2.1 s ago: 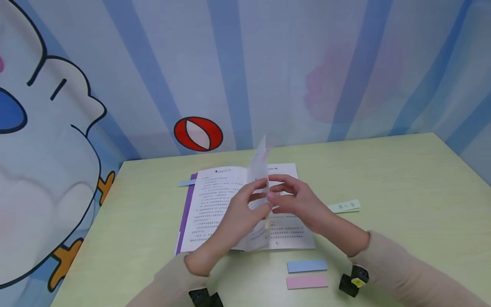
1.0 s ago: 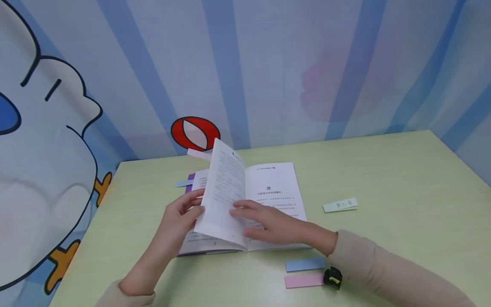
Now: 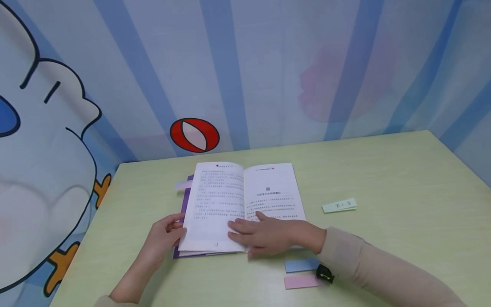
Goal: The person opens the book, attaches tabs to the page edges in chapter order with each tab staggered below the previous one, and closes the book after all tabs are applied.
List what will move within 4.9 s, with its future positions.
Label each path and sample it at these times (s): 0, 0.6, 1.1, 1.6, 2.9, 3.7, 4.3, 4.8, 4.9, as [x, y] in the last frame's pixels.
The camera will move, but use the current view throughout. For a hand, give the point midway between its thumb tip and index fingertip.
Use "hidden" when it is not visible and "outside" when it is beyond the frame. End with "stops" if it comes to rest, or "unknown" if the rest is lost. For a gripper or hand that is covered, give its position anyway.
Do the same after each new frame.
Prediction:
left hand: [190, 217] [191, 220] [200, 210] [239, 194] [245, 185] [246, 177] unknown

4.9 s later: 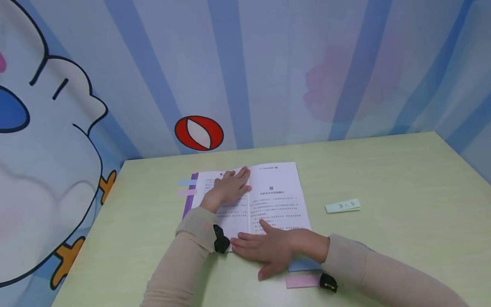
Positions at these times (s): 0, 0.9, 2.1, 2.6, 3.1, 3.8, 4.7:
right hand: [243, 254] [247, 250] [297, 205] [320, 196] [335, 192] [342, 197] [338, 205]

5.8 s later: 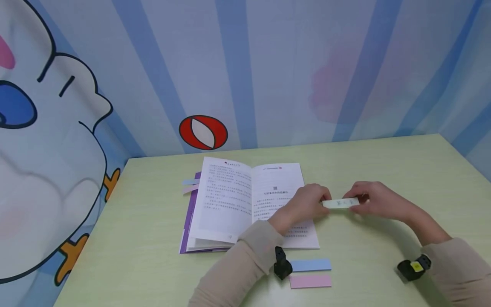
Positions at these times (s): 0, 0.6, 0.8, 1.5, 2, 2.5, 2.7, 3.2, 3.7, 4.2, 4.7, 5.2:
green sticky note pad: [341, 204] [329, 199] [327, 202] [318, 207] [311, 213] [308, 212] [307, 210] [306, 210] [306, 210] [309, 210] [309, 209] [314, 207]
green tab with handwriting: [341, 203] [329, 198] [327, 201] [318, 207] [311, 212] [308, 211] [307, 210] [307, 208] [307, 208] [309, 209] [310, 206] [328, 193]
left hand: [322, 203] [313, 200] [309, 203] [301, 208] [295, 214] [293, 212] [292, 211] [292, 209] [293, 208] [295, 209] [296, 207] [299, 208]
right hand: [336, 202] [327, 198] [324, 201] [315, 206] [309, 211] [308, 210] [308, 208] [313, 199] [314, 201] [315, 203] [318, 201] [339, 187]

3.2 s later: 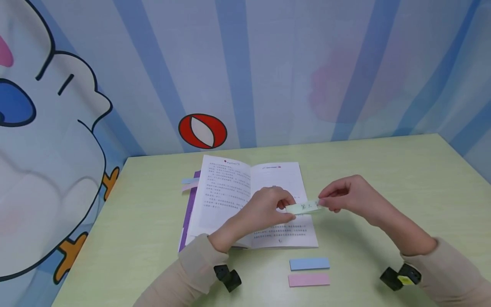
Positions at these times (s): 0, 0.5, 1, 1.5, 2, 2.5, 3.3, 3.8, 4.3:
green sticky note pad: [305, 208] [306, 208] [308, 209] [309, 207] [313, 205] [334, 218] [343, 246] [344, 251] [342, 252]
green tab with handwriting: [306, 206] [307, 206] [308, 207] [309, 204] [327, 191] [330, 183] stops
left hand: [291, 208] [292, 207] [294, 208] [295, 206] [298, 206] [316, 216] [325, 240] [325, 246] [318, 221]
right hand: [313, 197] [313, 200] [315, 202] [317, 199] [338, 186] [341, 180] [341, 180] [340, 180] [338, 177]

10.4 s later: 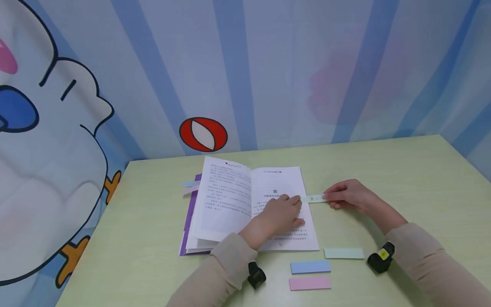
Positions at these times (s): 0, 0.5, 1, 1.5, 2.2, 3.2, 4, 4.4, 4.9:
left hand: [298, 206] [299, 205] [299, 202] [301, 199] [303, 204] [295, 205] [248, 186] [205, 182] [182, 197]
right hand: [317, 192] [317, 192] [316, 192] [316, 192] [316, 192] [318, 192] [318, 184] [302, 182] [285, 184]

